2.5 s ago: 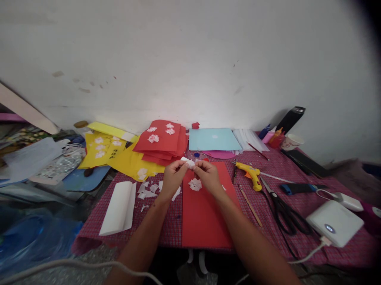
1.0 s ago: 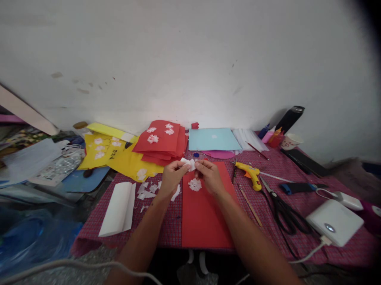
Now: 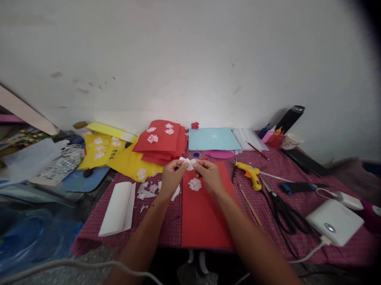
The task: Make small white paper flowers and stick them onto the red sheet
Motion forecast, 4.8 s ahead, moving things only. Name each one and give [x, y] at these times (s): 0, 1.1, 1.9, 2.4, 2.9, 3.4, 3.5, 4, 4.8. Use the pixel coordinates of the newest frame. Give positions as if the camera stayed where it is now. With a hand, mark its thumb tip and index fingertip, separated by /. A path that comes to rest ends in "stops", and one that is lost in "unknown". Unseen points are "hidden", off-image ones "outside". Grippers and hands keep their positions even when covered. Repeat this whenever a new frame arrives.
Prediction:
small white tissue paper piece: [188, 163] [187, 163] [184, 163] [184, 164] [184, 163] [180, 161] [177, 160] [174, 159] [167, 157]
small white tissue paper square: hidden hidden [195, 159] [194, 161] [196, 160] [194, 161] [193, 161] [189, 163] [172, 189]
left hand: [187, 164]/[187, 164] [185, 162]/[185, 165] [183, 160]/[183, 167] [182, 159]/[183, 167] [181, 159]/[183, 166] [177, 157]/[179, 163] [175, 156]/[177, 161] [171, 155]/[174, 161] [163, 153]/[167, 160]
right hand: [194, 164]/[196, 170] [199, 161]/[198, 169] [198, 162]/[197, 168] [198, 160]/[197, 169] [201, 158]/[200, 166] [199, 160]/[198, 167] [198, 161]/[197, 168] [193, 166]/[192, 173] [181, 187]/[175, 186]

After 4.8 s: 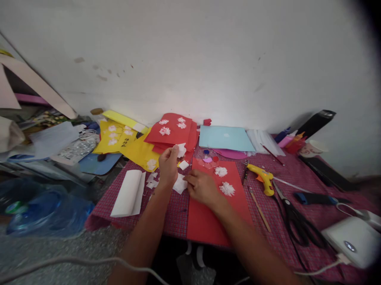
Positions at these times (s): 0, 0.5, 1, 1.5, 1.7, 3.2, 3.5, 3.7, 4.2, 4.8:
small white tissue paper piece: [180, 150] [195, 157] [200, 162] [194, 159] [176, 151] [178, 149] [180, 150] [181, 149] [179, 149] [199, 159]
small white tissue paper square: hidden hidden hidden [209, 155] [193, 165] [184, 180] [182, 181] [182, 181] [182, 182] hidden
left hand: [177, 146]/[179, 153] [194, 154]/[192, 164] [201, 159]/[198, 167] [191, 152]/[192, 161] [174, 146]/[175, 154] [180, 150]/[180, 147] [182, 151]/[181, 147] [182, 151]/[182, 147] [181, 150]/[180, 147] [204, 162]/[199, 152]
right hand: [190, 182]/[184, 179] [208, 163]/[206, 158] [208, 162]/[205, 162] [211, 158]/[209, 163] [197, 169]/[193, 170] [190, 175]/[191, 181] [184, 180]/[184, 185] [185, 179]/[185, 185] [186, 178]/[183, 180] [207, 160]/[204, 163]

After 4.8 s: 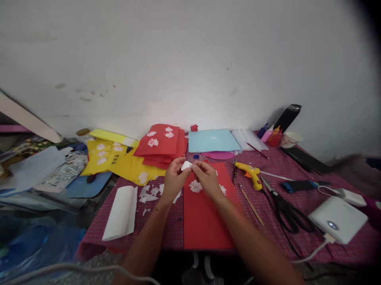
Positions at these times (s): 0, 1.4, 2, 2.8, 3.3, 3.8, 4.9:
left hand: [191, 168]/[186, 159] [190, 168]/[190, 170] [189, 166]/[192, 169] [191, 169]/[193, 169] [188, 166]/[188, 161] [189, 168]/[191, 166] [189, 168]/[191, 166]

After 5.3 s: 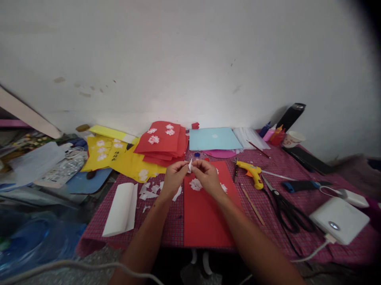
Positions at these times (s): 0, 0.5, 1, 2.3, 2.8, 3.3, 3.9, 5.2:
left hand: [190, 166]/[192, 163] [190, 166]/[191, 164] [189, 164]/[191, 166] [191, 168]/[194, 165] [193, 167]/[196, 164] [194, 168]/[197, 170] [192, 168]/[195, 170] [192, 168]/[189, 172]

